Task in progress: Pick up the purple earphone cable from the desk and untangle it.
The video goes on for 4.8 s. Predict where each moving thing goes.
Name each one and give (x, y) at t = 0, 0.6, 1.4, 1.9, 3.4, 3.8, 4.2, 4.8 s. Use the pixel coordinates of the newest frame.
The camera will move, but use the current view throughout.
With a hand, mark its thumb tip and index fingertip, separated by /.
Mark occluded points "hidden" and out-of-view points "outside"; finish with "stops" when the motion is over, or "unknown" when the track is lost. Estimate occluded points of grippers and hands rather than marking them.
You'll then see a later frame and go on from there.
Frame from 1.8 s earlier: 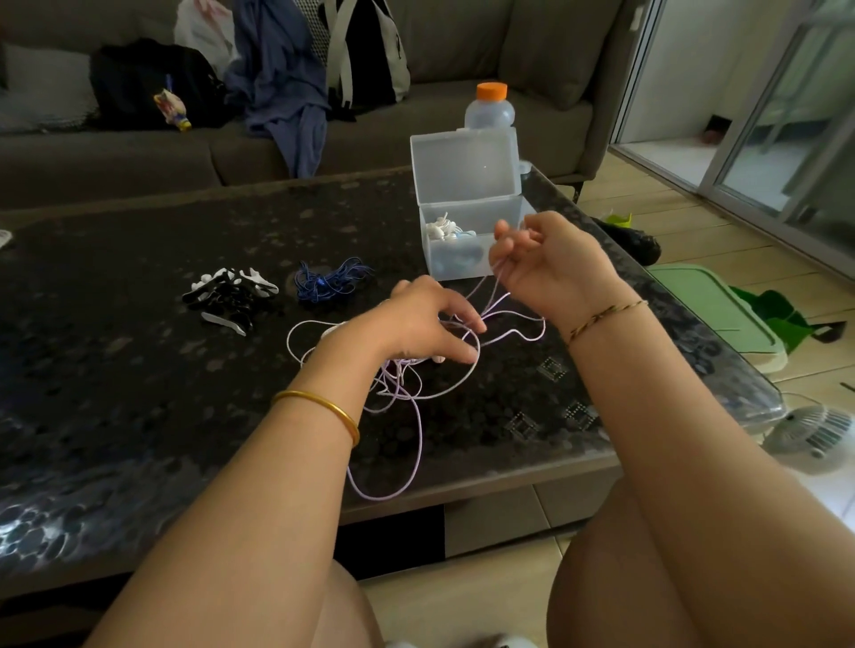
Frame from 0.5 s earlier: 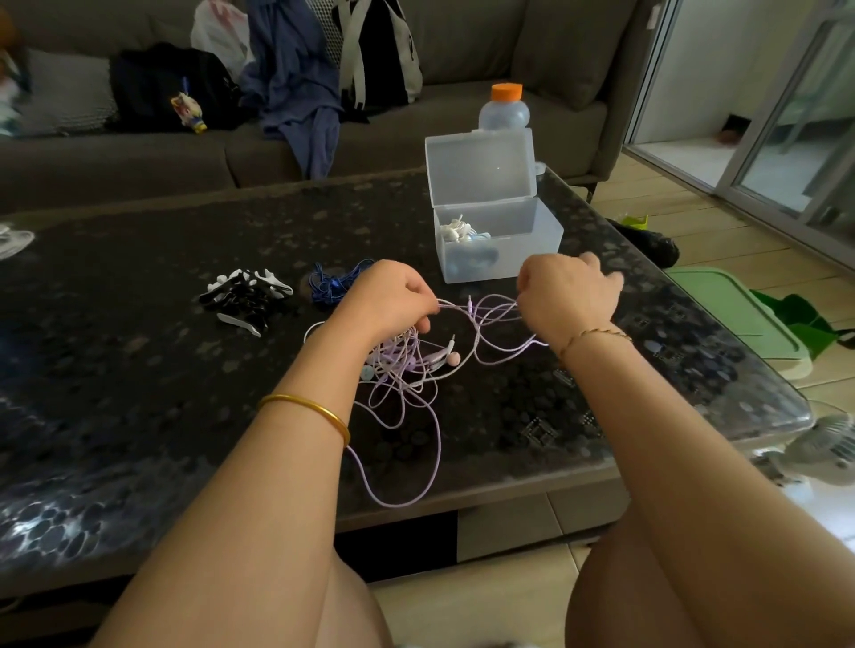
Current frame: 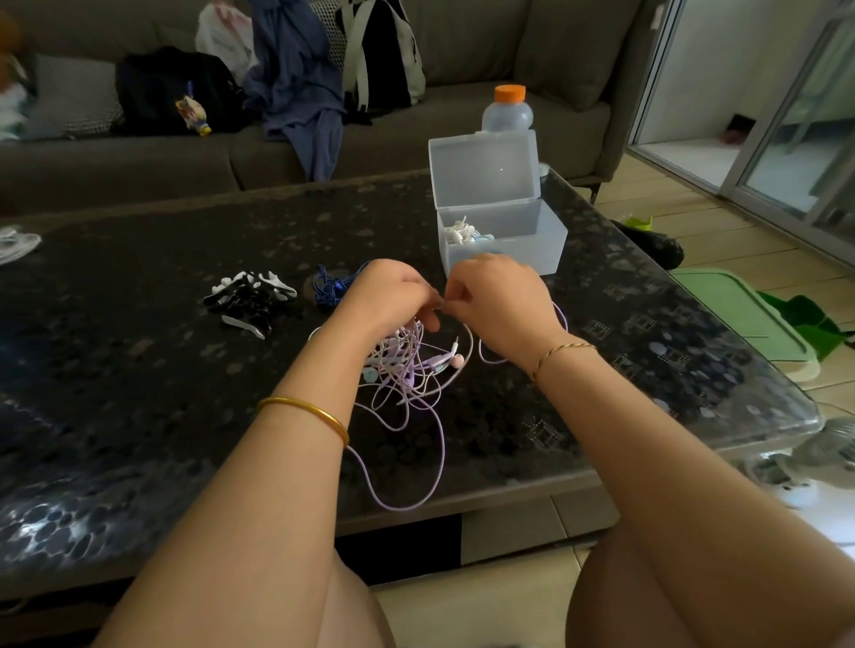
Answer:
purple earphone cable: (492, 347) (490, 326) (481, 326) (485, 328) (493, 331) stops
tangled bunch of purple and pale pink earphones: (403, 361) (408, 352) (400, 355) (404, 362) (420, 354) (421, 359) (417, 360) (414, 359)
left hand: (440, 292)/(448, 304) (407, 291)/(417, 302) (436, 307)/(436, 273) (451, 324)/(459, 301) (446, 270)/(452, 271) (462, 300)/(475, 299) (465, 298)/(456, 292) (467, 300)/(464, 303)
right hand: (433, 294)/(447, 288) (482, 231)/(478, 229) (434, 240)/(430, 255) (469, 233)/(462, 246) (465, 255)/(455, 270) (471, 229)/(457, 241) (489, 219)/(478, 231) (502, 218)/(488, 223)

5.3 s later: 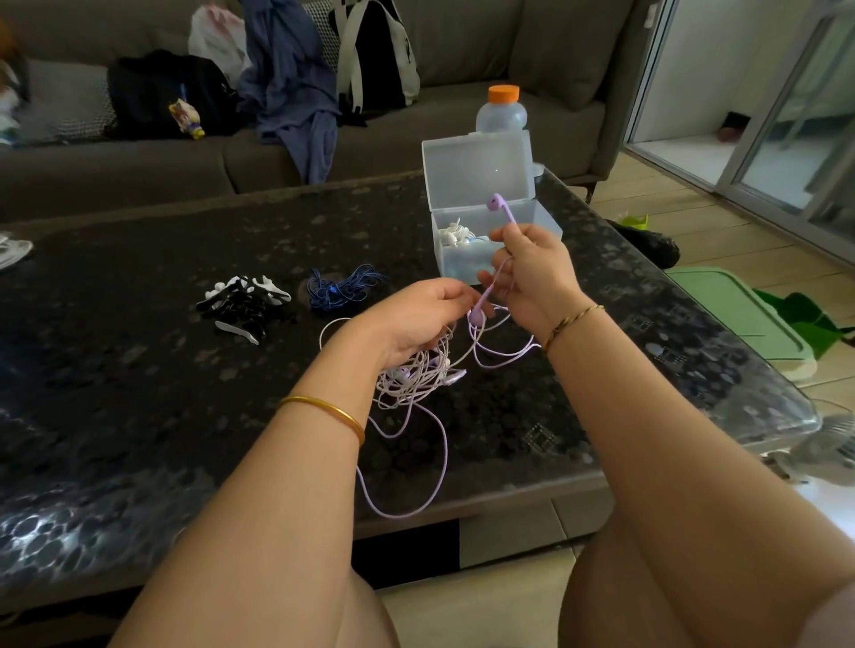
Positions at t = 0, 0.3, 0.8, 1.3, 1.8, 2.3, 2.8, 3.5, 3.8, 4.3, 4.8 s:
purple earphone cable: (494, 330) (490, 329) (491, 331) (514, 327) (534, 331) (543, 342) (534, 348) (523, 355) (542, 359) (539, 363) (545, 372)
left hand: (470, 297)/(491, 310) (458, 281)/(462, 309) (450, 302)/(461, 304) (446, 338)/(439, 331) (480, 313)/(469, 291) (496, 251)/(496, 252) (487, 270)/(508, 273) (441, 244)/(449, 230) (463, 240)/(490, 254) (444, 209)/(453, 185) (477, 245)/(501, 260)
right hand: (504, 224)/(485, 232) (495, 229)/(479, 235) (476, 218)/(459, 228) (540, 239)/(529, 251) (579, 310)/(585, 310) (540, 258)/(529, 231) (510, 227)/(492, 228) (454, 262)/(459, 280) (496, 212)/(490, 216) (459, 270)/(450, 288) (498, 219)/(497, 229)

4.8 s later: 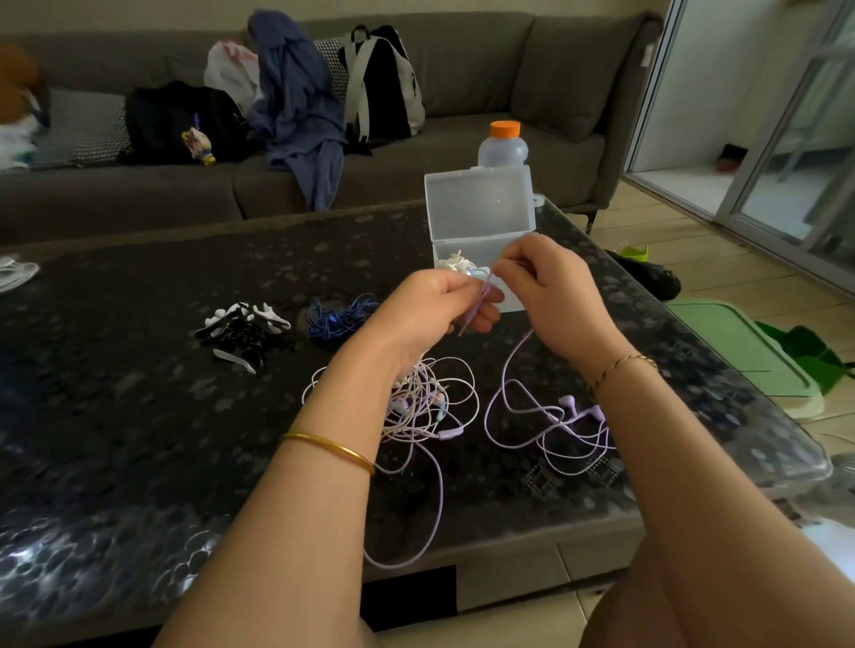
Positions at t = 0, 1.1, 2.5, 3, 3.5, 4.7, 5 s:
purple earphone cable: (545, 412) (549, 386) (543, 391) (547, 397) (454, 286) (442, 270) (446, 262)
left hand: (477, 281)/(500, 297) (471, 295)/(500, 301) (454, 273)/(470, 294) (412, 237)/(432, 251) (453, 248)/(474, 269) (432, 243)/(461, 238) (439, 255)/(459, 280)
right hand: (498, 256)/(497, 265) (485, 273)/(481, 293) (484, 257)/(478, 270) (440, 302)/(430, 322) (475, 263)/(465, 282) (460, 280)/(455, 303) (452, 287)/(447, 310)

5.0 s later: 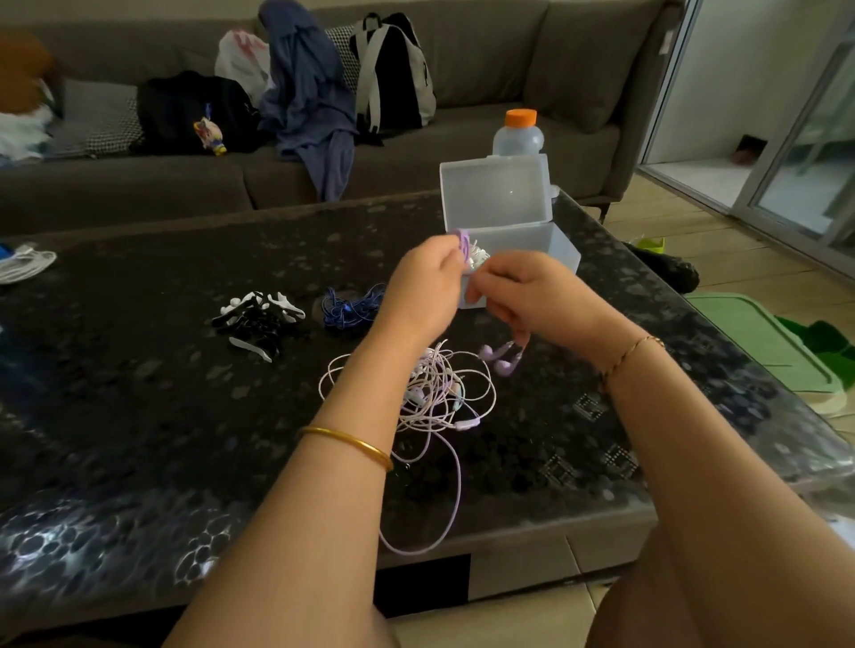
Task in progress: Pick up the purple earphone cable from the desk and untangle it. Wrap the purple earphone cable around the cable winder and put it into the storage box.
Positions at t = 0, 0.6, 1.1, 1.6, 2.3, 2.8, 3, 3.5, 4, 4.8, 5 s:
purple earphone cable: (465, 250) (455, 250) (452, 284) (417, 312) (348, 323) (352, 327) (355, 322) (353, 338) (347, 330) (336, 343) (339, 343)
white and black cable winder strip: (250, 347) (250, 347) (250, 347) (250, 347) (250, 347) (250, 347) (250, 347) (250, 347) (250, 347) (275, 377) (282, 385)
left hand: (458, 243)/(478, 268) (440, 232)/(470, 223) (450, 265)/(458, 283) (422, 302)/(446, 297) (347, 318)/(367, 301) (350, 312)/(360, 308) (346, 302)/(356, 303) (350, 333)/(357, 323) (330, 313)/(337, 309) (265, 363)/(243, 345) (264, 367)/(260, 364)
right hand: (471, 276)/(466, 298) (471, 278)/(464, 296) (455, 270)/(456, 272) (416, 276)/(413, 275) (348, 308)/(339, 295) (348, 312)/(339, 300) (345, 309)/(339, 295) (349, 326)/(350, 319) (340, 315)/(340, 306) (334, 328)/(333, 319) (338, 326)/(336, 319)

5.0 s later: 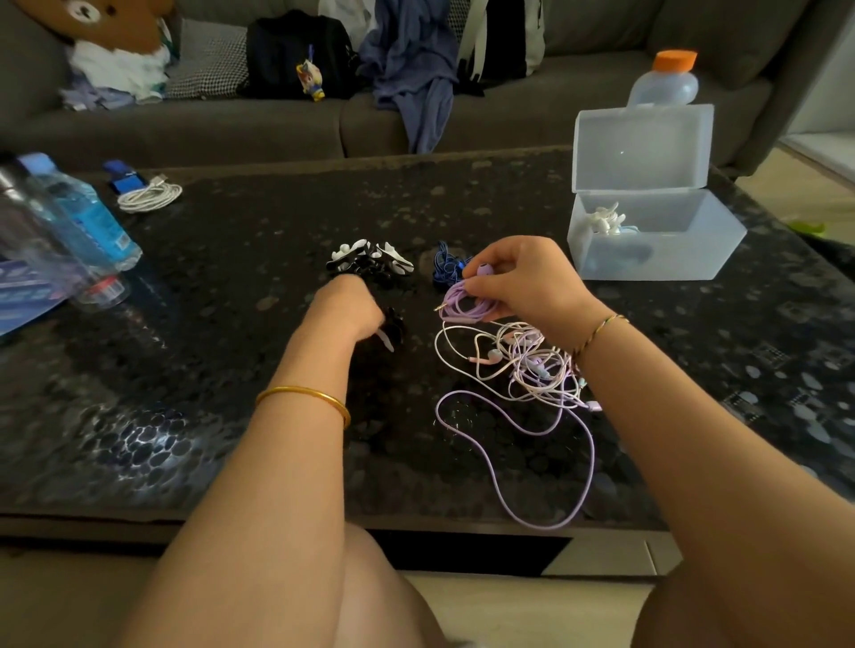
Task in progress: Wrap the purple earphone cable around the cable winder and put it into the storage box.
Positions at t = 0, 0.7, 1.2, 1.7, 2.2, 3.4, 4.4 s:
purple earphone cable: (465, 299) (465, 300) (465, 300) (466, 299) (486, 245) (505, 225) (504, 229)
white and black cable winder strip: (385, 335) (404, 338) (408, 330) (400, 315) (442, 232) (480, 237) (503, 238)
left hand: (378, 315)/(372, 312) (389, 349)/(404, 303) (415, 341)/(389, 305) (397, 310)/(376, 299) (451, 244)/(460, 242) (490, 253)/(509, 222) (499, 243)/(512, 238)
right hand: (467, 282)/(464, 275) (469, 283)/(465, 275) (468, 284)/(463, 276) (470, 282)/(466, 275) (493, 229)/(492, 218) (510, 209)/(511, 200) (506, 219)/(513, 209)

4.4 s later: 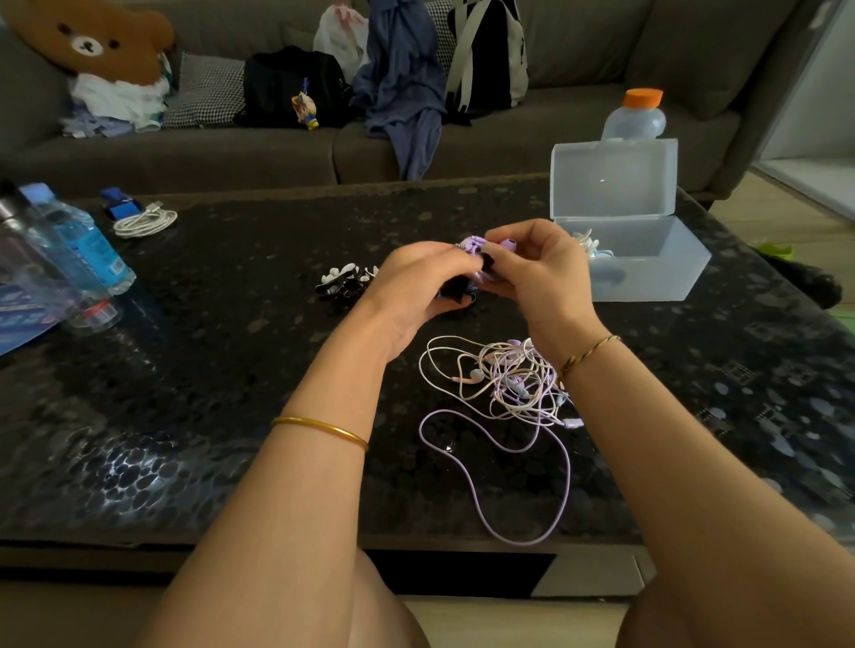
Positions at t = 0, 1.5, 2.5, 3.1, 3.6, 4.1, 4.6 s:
purple earphone cable: (481, 257) (445, 275) (469, 275) (524, 257) (586, 281) (644, 237) (630, 264)
white and black cable winder strip: (481, 265) (440, 260) (464, 274) (523, 255) (589, 279) (638, 232) (623, 256)
left hand: (476, 269)/(489, 264) (428, 246)/(440, 240) (448, 242)/(468, 230) (490, 262)/(499, 254) (554, 263)/(558, 254) (586, 227)/(591, 226) (578, 233)/(579, 211)
right hand: (483, 247)/(489, 238) (450, 250)/(446, 250) (490, 253)/(488, 256) (545, 243)/(550, 251) (602, 284)/(605, 294) (659, 213)/(681, 221) (644, 245)/(655, 238)

